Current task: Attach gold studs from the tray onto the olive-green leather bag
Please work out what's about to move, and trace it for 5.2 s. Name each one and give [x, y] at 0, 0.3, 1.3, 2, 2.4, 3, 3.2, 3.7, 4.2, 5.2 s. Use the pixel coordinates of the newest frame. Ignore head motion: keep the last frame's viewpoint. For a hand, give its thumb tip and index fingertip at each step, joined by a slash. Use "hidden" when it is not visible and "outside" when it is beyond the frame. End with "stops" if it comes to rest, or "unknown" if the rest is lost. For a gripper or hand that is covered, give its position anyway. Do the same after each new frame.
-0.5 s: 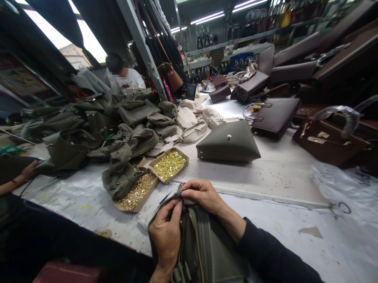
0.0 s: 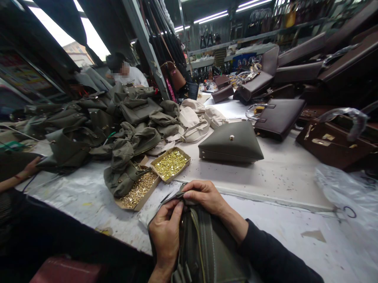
olive-green leather bag with buckle strap: [205, 247] [205, 248] [201, 242] [199, 240] [199, 241] [200, 242] [200, 243] [200, 244] [200, 244] hidden
right hand: [184, 196]/[183, 195] [184, 196]/[183, 194] [184, 194]/[184, 194] [183, 195]/[183, 195] [182, 198]/[182, 198] [182, 196]/[183, 197] [182, 196]/[183, 198] [180, 207]/[179, 197] [183, 194]/[181, 197] unknown

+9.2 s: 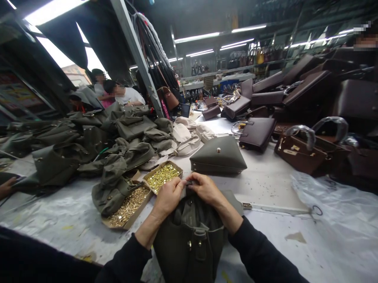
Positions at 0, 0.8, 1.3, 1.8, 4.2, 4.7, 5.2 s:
olive-green leather bag with buckle strap: [191, 237] [193, 225] [192, 222] [191, 226] hidden hidden [194, 238]
left hand: [185, 181]/[179, 191] [189, 182]/[190, 186] [186, 181]/[188, 187] [188, 185]/[185, 192] unknown

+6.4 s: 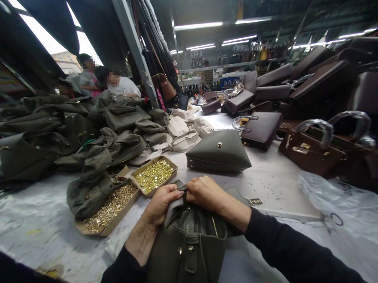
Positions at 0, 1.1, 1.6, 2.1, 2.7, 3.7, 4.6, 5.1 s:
olive-green leather bag with buckle strap: [189, 242] [193, 230] [194, 223] [199, 222] [196, 222] [182, 236] [185, 248] [178, 253]
left hand: [185, 193]/[179, 196] [186, 190]/[183, 193] [187, 191]/[186, 192] [188, 191]/[185, 193] [181, 194]/[182, 195] [175, 205]/[179, 199] [171, 212]/[174, 209] [176, 212]/[179, 207]
right hand: [190, 193]/[191, 194] [191, 192]/[185, 189] [191, 192]/[186, 188] [191, 192]/[187, 187] [188, 189]/[182, 184] [190, 206]/[184, 202] [186, 214]/[172, 214] [191, 213]/[176, 213]

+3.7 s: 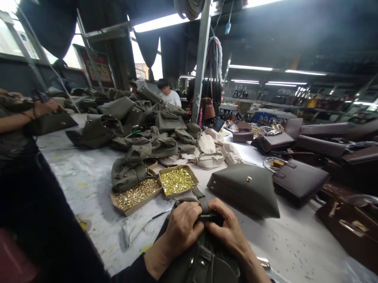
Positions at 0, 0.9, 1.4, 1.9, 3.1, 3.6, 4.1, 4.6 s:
olive-green leather bag with buckle strap: [198, 252] [203, 264] [195, 265] [192, 240] [187, 231] [194, 260] [202, 262] [202, 260]
left hand: [197, 217]/[204, 213] [195, 222]/[200, 220] [199, 224]/[205, 221] [203, 228]/[203, 227] [213, 233]/[201, 234] [194, 221]/[200, 218] [197, 225]/[206, 224] [200, 227]/[206, 224]
right hand: [211, 225]/[207, 218] [210, 230]/[200, 223] [213, 232]/[202, 225] [211, 195]/[202, 193] [143, 184]/[139, 188] [192, 185]/[194, 185] [208, 213]/[207, 217] [204, 213]/[202, 218]

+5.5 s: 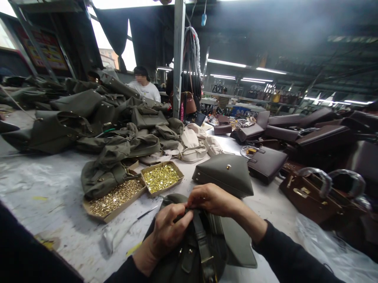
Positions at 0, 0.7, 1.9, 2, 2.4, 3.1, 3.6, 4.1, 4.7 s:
olive-green leather bag with buckle strap: [190, 247] [191, 251] [190, 255] [188, 257] [185, 249] [186, 256] [186, 258] [187, 258] [187, 270]
left hand: [186, 217]/[192, 214] [185, 218]/[192, 215] [188, 221]/[193, 218] [187, 223]/[193, 219] [187, 226]/[192, 221] [187, 216]/[190, 214] [185, 216]/[186, 214] [185, 213]/[185, 211] [188, 212]/[192, 207]
right hand: [191, 206]/[188, 210] [183, 208]/[193, 210] [187, 210]/[193, 210] [186, 211]/[191, 211] [186, 210]/[193, 213] [188, 207]/[193, 208] [186, 205]/[197, 211] [187, 207]/[188, 207] [202, 198]/[203, 199]

